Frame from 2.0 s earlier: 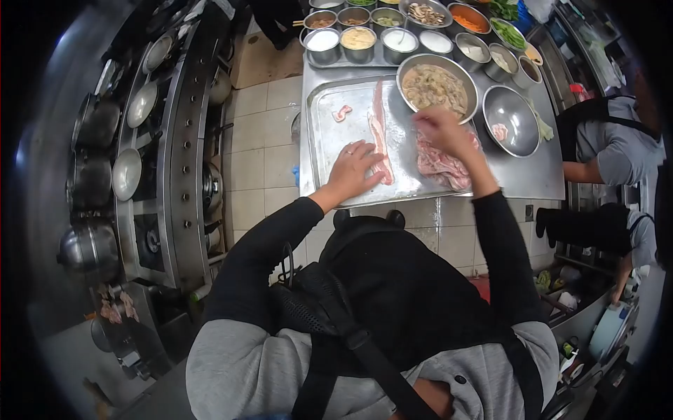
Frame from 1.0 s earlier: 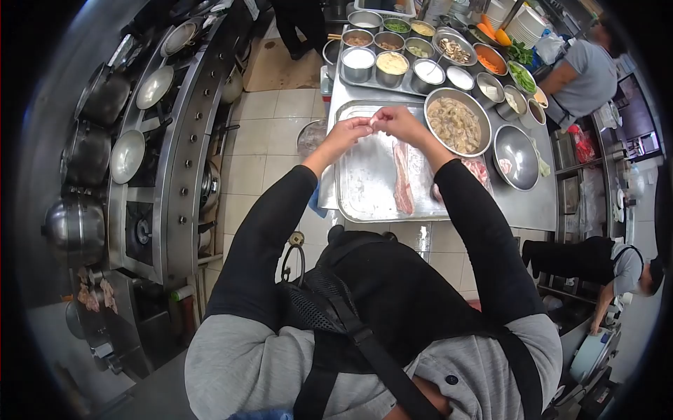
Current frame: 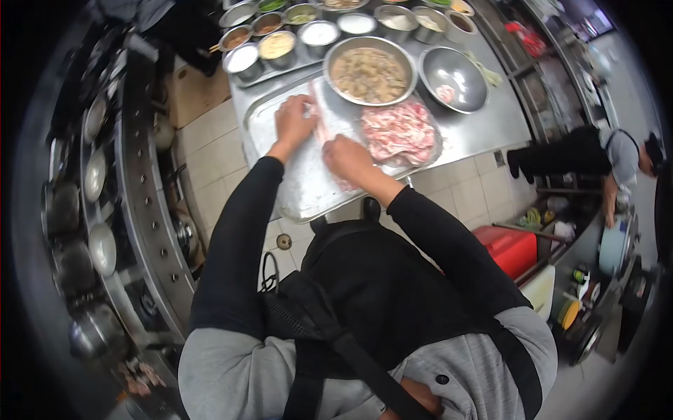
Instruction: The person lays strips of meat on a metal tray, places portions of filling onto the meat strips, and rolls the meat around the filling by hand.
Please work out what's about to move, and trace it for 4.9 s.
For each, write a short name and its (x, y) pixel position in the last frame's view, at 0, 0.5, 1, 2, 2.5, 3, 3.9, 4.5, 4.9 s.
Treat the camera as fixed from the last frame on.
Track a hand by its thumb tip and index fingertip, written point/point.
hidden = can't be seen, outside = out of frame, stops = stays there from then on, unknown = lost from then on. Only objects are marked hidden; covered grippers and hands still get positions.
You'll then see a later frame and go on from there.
streaky meat strip: (323, 136) (323, 136) (323, 136) (320, 137) (321, 140) (323, 145) (325, 147) (325, 153) (314, 136)
brown filling portion: hidden (370, 72) (332, 155) hidden hidden hidden hidden hidden hidden
left hand: (315, 114)/(312, 104) (308, 140)/(311, 127) (320, 178)/(318, 159) (327, 157)/(319, 144) (325, 167)/(321, 157) (323, 164)/(320, 150) (324, 162)/(320, 147) (321, 162)/(318, 146) (316, 142)/(316, 125)
right hand: (327, 156)/(328, 154) (373, 78)/(369, 73) (342, 157)/(339, 149) (335, 159)/(328, 148) (335, 169)/(332, 156) (330, 162)/(325, 148) (330, 160)/(326, 148) (328, 161)/(325, 149) (326, 118)/(320, 125)

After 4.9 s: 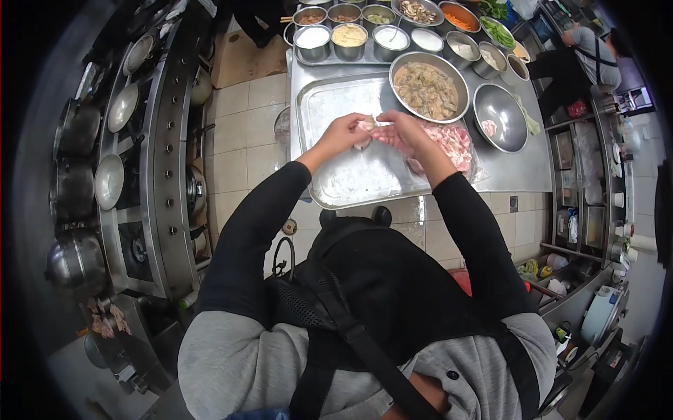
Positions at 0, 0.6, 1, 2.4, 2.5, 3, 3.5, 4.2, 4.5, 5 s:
streaky meat strip: (364, 130) (368, 154) (421, 153) hidden hidden (491, 112) stops
streaky meat strip: hidden hidden hidden (485, 108) (469, 93) (326, 134) (327, 154) (330, 164) stops
streaky meat strip: hidden hidden hidden hidden hidden hidden hidden (443, 124) (399, 109) (339, 117)
left hand: (366, 135)/(369, 120) (357, 118)/(388, 144) (417, 128)/(424, 159) (461, 106)/(462, 91) (459, 104)/(465, 96) (324, 115)/(322, 112) (326, 150)/(328, 134) (391, 132)/(393, 115) (403, 114)/(402, 91) (327, 116)/(331, 119)
right hand: (382, 116)/(374, 121) (368, 171)/(367, 139) (427, 154)/(423, 143) (487, 93)/(476, 90) (473, 76)/(465, 75) (346, 166)/(342, 165) (338, 179)/(331, 176) (446, 116)/(437, 118) (409, 101)/(399, 93) (366, 101)/(362, 101)

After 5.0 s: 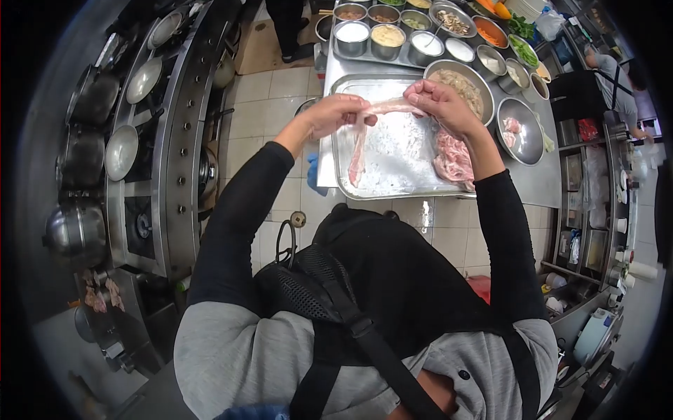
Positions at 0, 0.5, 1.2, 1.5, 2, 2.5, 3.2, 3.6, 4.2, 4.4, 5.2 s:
streaky meat strip: (389, 106) (355, 122) (381, 119) stops
streaky meat strip: hidden hidden hidden hidden hidden (483, 144) (493, 132) (531, 125) (474, 96) (404, 122) (404, 141)
left hand: (370, 106)/(372, 110) (359, 97)/(361, 96) (369, 171)/(367, 151) (363, 178)/(365, 160) (369, 156)/(369, 148) (459, 140)/(460, 137) (480, 136)/(479, 130) (501, 128)/(502, 122) (417, 90)/(416, 97) (382, 96)/(378, 93) (421, 145)/(423, 123)
right hand: (410, 97)/(405, 97) (357, 158)/(358, 153) (413, 161)/(412, 157) (457, 104)/(453, 99) (473, 171)/(473, 169) (484, 147)/(486, 155) (492, 125)/(486, 129) (528, 99)/(523, 110) (521, 95)/(520, 85) (430, 154)/(424, 148) (471, 130)/(472, 130)

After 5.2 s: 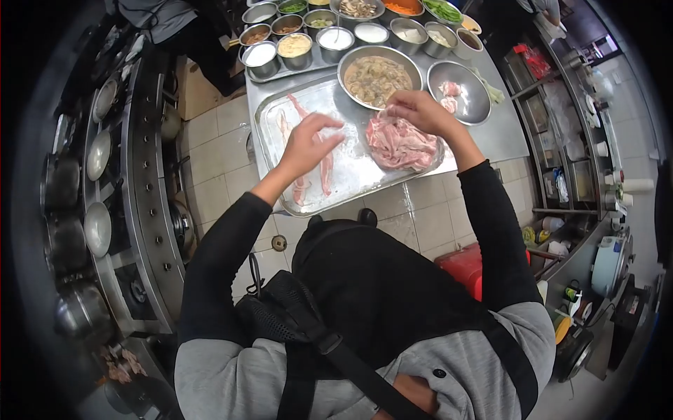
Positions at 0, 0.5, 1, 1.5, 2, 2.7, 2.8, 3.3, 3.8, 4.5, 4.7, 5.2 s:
streaky meat strip: (387, 113) (333, 100) (299, 139) (309, 133) (323, 122) stops
streaky meat strip: hidden hidden hidden hidden hidden (390, 122) (400, 118) (408, 96) (338, 138) (337, 132) (341, 146) (341, 146)
left hand: (342, 146)/(339, 123) (340, 76)/(334, 74) (301, 106)/(301, 104) (291, 99)/(292, 92) (357, 106)/(363, 98) (376, 136)/(377, 126) (383, 127)/(386, 115) (387, 113)/(390, 113) (324, 105)/(322, 97) (353, 174)/(360, 165) (344, 185)/(356, 172) (383, 108)/(383, 100)
right hand: (390, 112)/(394, 111) (361, 88)/(353, 84) (331, 166)/(330, 159) (367, 164)/(370, 164) (399, 114)/(400, 119) (398, 116)/(398, 121) (413, 115)/(411, 121) (438, 71)/(446, 77) (350, 174)/(351, 174) (384, 185)/(393, 183) (381, 142)/(387, 137) (407, 108)/(404, 113)

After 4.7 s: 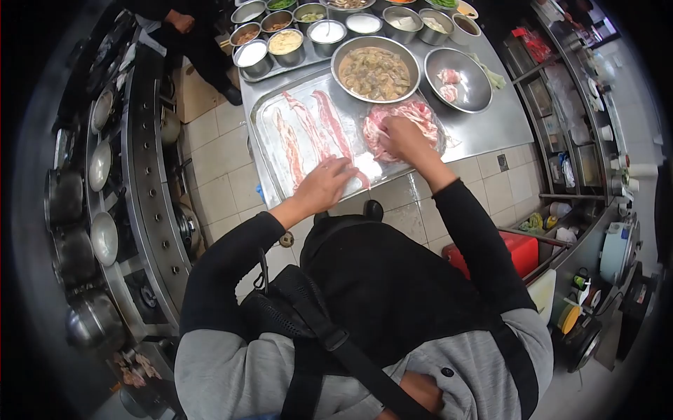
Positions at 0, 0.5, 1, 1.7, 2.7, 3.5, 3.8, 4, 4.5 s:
streaky meat strip: hidden (398, 104) (421, 90) (378, 95) (331, 131) (323, 120) stops
brown filling portion: hidden hidden hidden hidden hidden (384, 69) (327, 112) (290, 177) (295, 178)
left hand: (344, 181)/(355, 168) (378, 101)/(378, 92) (406, 114)/(412, 107) (335, 91)/(346, 90) (319, 102)/(318, 100) (266, 202)/(261, 197) (261, 195)/(257, 190) (283, 182)/(281, 171) (286, 189)/(291, 175)
right hand: (380, 136)/(386, 129) (404, 100)/(401, 105) (442, 73)/(437, 75) (447, 55)/(436, 50) (356, 171)/(350, 168) (384, 67)/(387, 58) (337, 118)/(336, 111) (301, 177)/(301, 172) (310, 168)/(314, 164)

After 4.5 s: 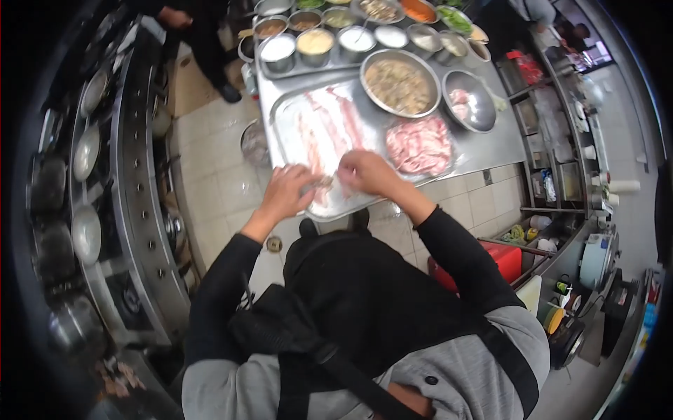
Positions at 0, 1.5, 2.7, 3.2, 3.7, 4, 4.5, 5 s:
streaky meat strip: (313, 160) (313, 160) (316, 167) (311, 153) (308, 143) (317, 174) (316, 168) (310, 148)
streaky meat strip: (307, 138) (307, 138) (307, 141) (304, 131) (303, 127) (313, 159) (314, 159) (311, 146)
left hand: (311, 192)/(318, 179) (299, 186)/(296, 177) (316, 184)/(310, 177) (315, 161)/(310, 150) (311, 150)/(305, 139) (320, 185)/(314, 170) (312, 177)/(310, 164) (304, 151)/(302, 142)
right hand: (343, 173)/(345, 169) (393, 89)/(388, 82) (319, 165)/(319, 157) (322, 156)/(315, 146) (314, 149)/(310, 136) (324, 174)/(323, 167) (328, 174)/(321, 163) (319, 157)/(304, 139)

